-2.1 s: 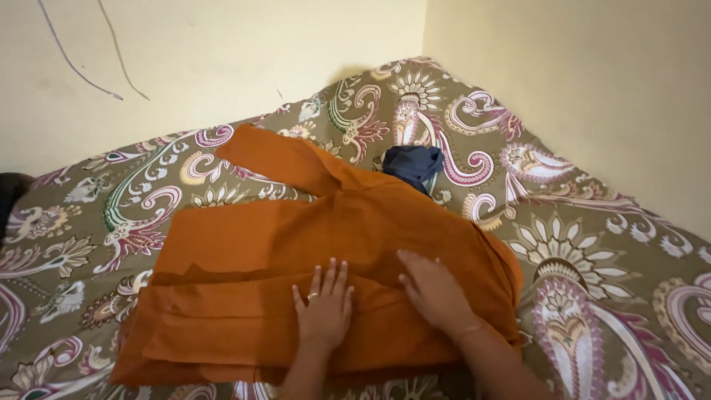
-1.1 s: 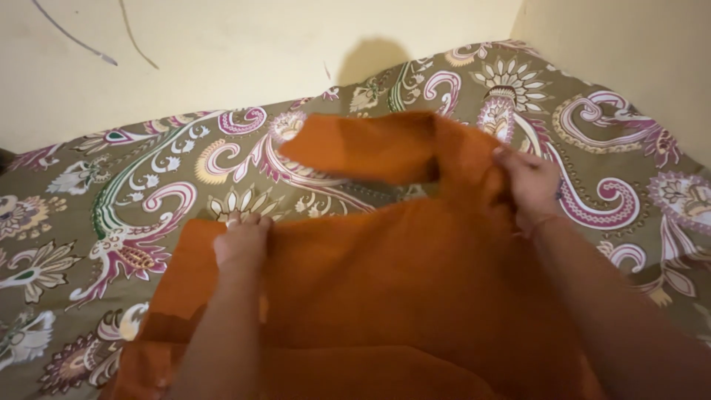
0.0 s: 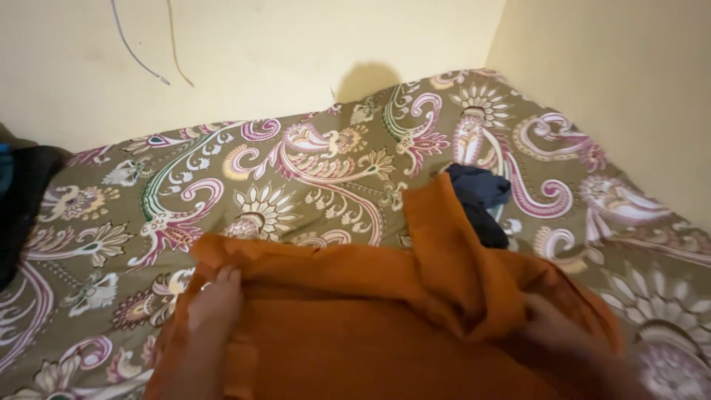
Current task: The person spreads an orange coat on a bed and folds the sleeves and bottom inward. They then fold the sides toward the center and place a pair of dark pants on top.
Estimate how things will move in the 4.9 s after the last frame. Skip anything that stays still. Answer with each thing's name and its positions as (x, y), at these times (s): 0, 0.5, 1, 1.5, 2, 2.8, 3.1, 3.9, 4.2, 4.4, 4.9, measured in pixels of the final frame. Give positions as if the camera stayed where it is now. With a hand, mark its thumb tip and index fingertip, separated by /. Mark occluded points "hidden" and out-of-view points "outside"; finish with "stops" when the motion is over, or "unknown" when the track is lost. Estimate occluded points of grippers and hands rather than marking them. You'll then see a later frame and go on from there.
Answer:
orange coat: (372, 324) (385, 346) (387, 337) (384, 340) (387, 350) (399, 376) (394, 363) (381, 338) (397, 343) (394, 339) (384, 337)
left hand: (236, 288)/(238, 280) (421, 256)/(411, 263) (418, 265)/(418, 243) outside/(326, 357) outside/(357, 393) outside outside (398, 370)/(387, 368) (407, 334)/(402, 310) (419, 292)/(428, 262) (389, 277)/(385, 248)
right hand: (507, 326)/(494, 309) (511, 288)/(502, 278) (472, 300)/(464, 296) (464, 370)/(472, 335) (473, 371)/(471, 338) outside outside outside (515, 299)/(511, 282) (488, 280)/(481, 231) (516, 280)/(511, 274)

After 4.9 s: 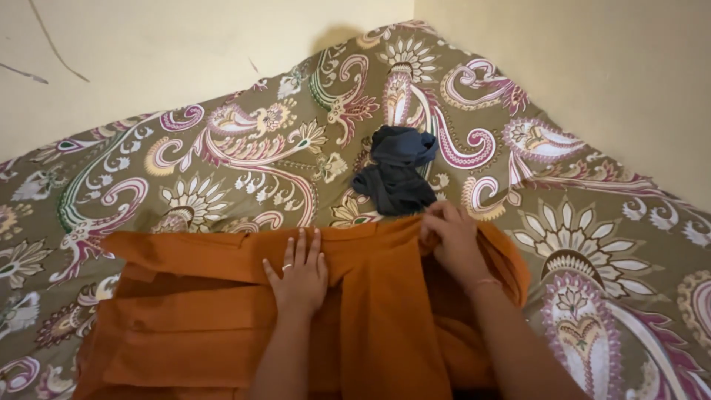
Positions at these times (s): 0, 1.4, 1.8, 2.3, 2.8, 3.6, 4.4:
orange coat: (322, 313) (345, 314) (337, 315) stops
left hand: (320, 257)/(315, 230) (345, 254)/(335, 232) (276, 281)/(252, 257) (209, 267)/(211, 236) (216, 227)/(199, 201) (239, 275)/(228, 247) (250, 316)/(224, 292)
right hand: (433, 240)/(426, 236) (400, 253)/(393, 224) (357, 287)/(340, 252) (360, 286)/(342, 252) (360, 286)/(341, 252) (359, 284)/(338, 250) (362, 276)/(353, 250)

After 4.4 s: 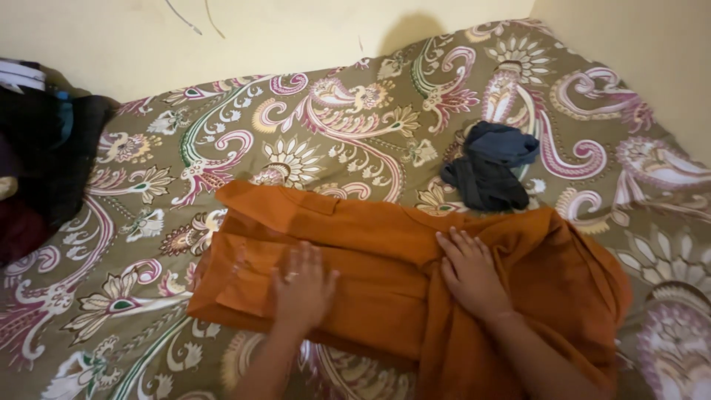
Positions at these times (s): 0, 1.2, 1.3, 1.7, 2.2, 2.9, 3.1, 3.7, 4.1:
orange coat: (409, 291) (393, 279) (393, 283) (396, 284) (397, 287) (404, 280) (404, 280) (385, 287) (396, 285)
left hand: (334, 272)/(313, 246) (261, 241)/(271, 227) (237, 215)/(244, 198) (262, 234)/(253, 227) (277, 233)/(236, 221) (433, 260)/(435, 231) (465, 274)/(481, 240) (462, 280)/(458, 241) (487, 240)/(476, 219)
right hand: (446, 261)/(441, 234) (511, 281)/(505, 295) (509, 277)/(510, 290) (490, 278)/(504, 258) (489, 265)/(493, 224) (502, 229)/(508, 216) (516, 223)/(528, 207) (535, 245)/(527, 273) (557, 222)/(547, 237)

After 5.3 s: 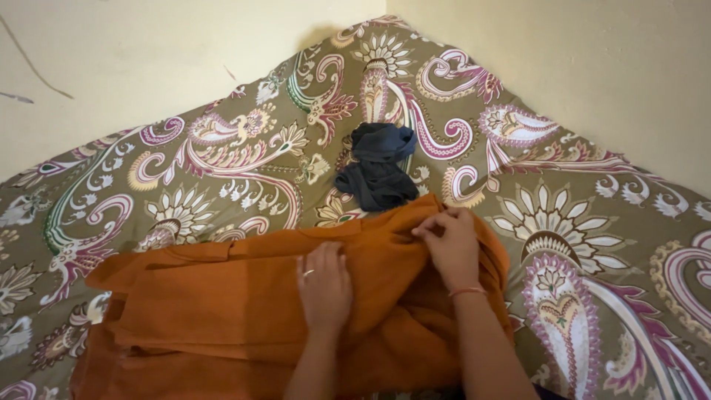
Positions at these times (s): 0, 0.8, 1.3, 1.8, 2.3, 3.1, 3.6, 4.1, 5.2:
orange coat: (302, 313) (309, 327) (309, 327) (309, 327) (309, 327) (275, 351) (289, 338) (294, 354) (295, 309)
left hand: (345, 257)/(338, 245) (340, 278)/(325, 252) (223, 301)/(209, 274) (197, 332)/(181, 304) (128, 398)/(97, 372) outside (103, 395)/outside outside (152, 348)/(101, 331)
right hand: (416, 231)/(426, 227) (355, 273)/(350, 248) (356, 276)/(349, 251) (304, 325)/(292, 285) (276, 353)/(273, 317) outside/(144, 379) outside/(121, 384) outside/(135, 375) (182, 301)/(198, 257)

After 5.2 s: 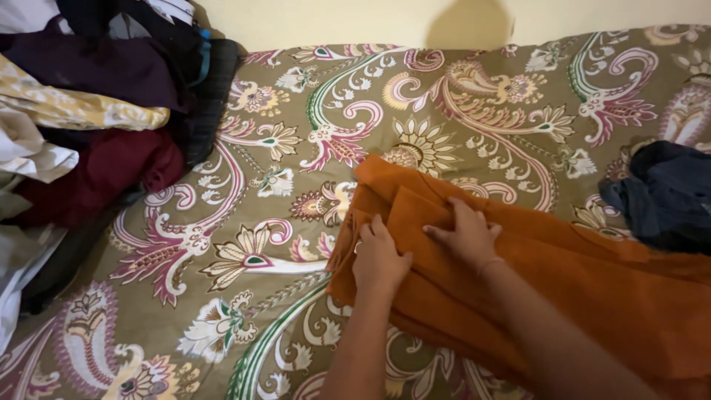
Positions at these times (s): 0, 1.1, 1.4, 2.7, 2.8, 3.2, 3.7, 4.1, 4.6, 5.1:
orange coat: (533, 300) (519, 286) (522, 289) (516, 287) (517, 289) (536, 292) (578, 323) (596, 345) (538, 306) (564, 302)
left hand: (411, 256)/(374, 216) (405, 232)/(399, 224) (396, 219)/(384, 227) (387, 241)/(340, 213) (385, 249)/(330, 228) (397, 242)/(371, 210) (369, 215)/(381, 217) (372, 300)/(371, 281) (366, 302)/(366, 276) (357, 280)/(351, 274)
right hand: (426, 228)/(451, 198) (418, 201)/(412, 186) (436, 201)/(428, 199) (369, 219)/(377, 216) (369, 222)/(376, 217) (364, 211)/(376, 191) (418, 212)/(423, 181) (450, 210)/(456, 188) (411, 158)/(423, 125) (536, 167)/(516, 155)

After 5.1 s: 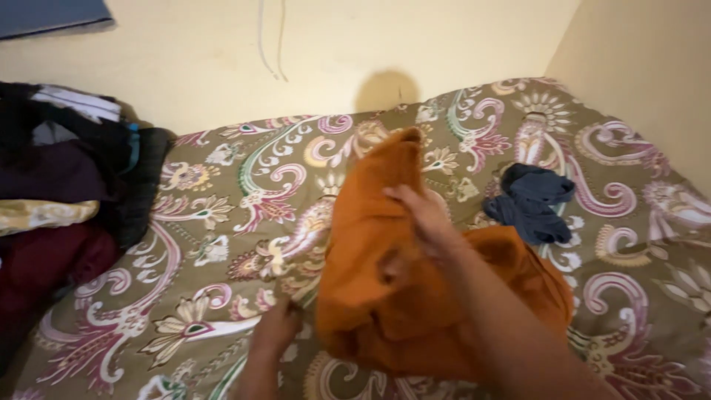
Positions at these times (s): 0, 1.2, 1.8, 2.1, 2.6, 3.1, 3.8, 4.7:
orange coat: (428, 278) (485, 302) (485, 292) (485, 292) (485, 292) (479, 288) (504, 307) (452, 320)
left hand: (301, 312)/(296, 308) (481, 298)/(468, 260) (448, 290)/(442, 259) (447, 287)/(441, 256) (439, 372)/(425, 288) (414, 357)/(418, 295) (436, 272)/(422, 268) (454, 378)/(466, 351)
right hand: (394, 188)/(386, 182) (546, 279)/(563, 263) (447, 264)/(443, 238) (445, 261)/(438, 235) (397, 213)/(412, 191) (379, 214)/(384, 209) (544, 278)/(544, 281) (481, 349)/(459, 332)

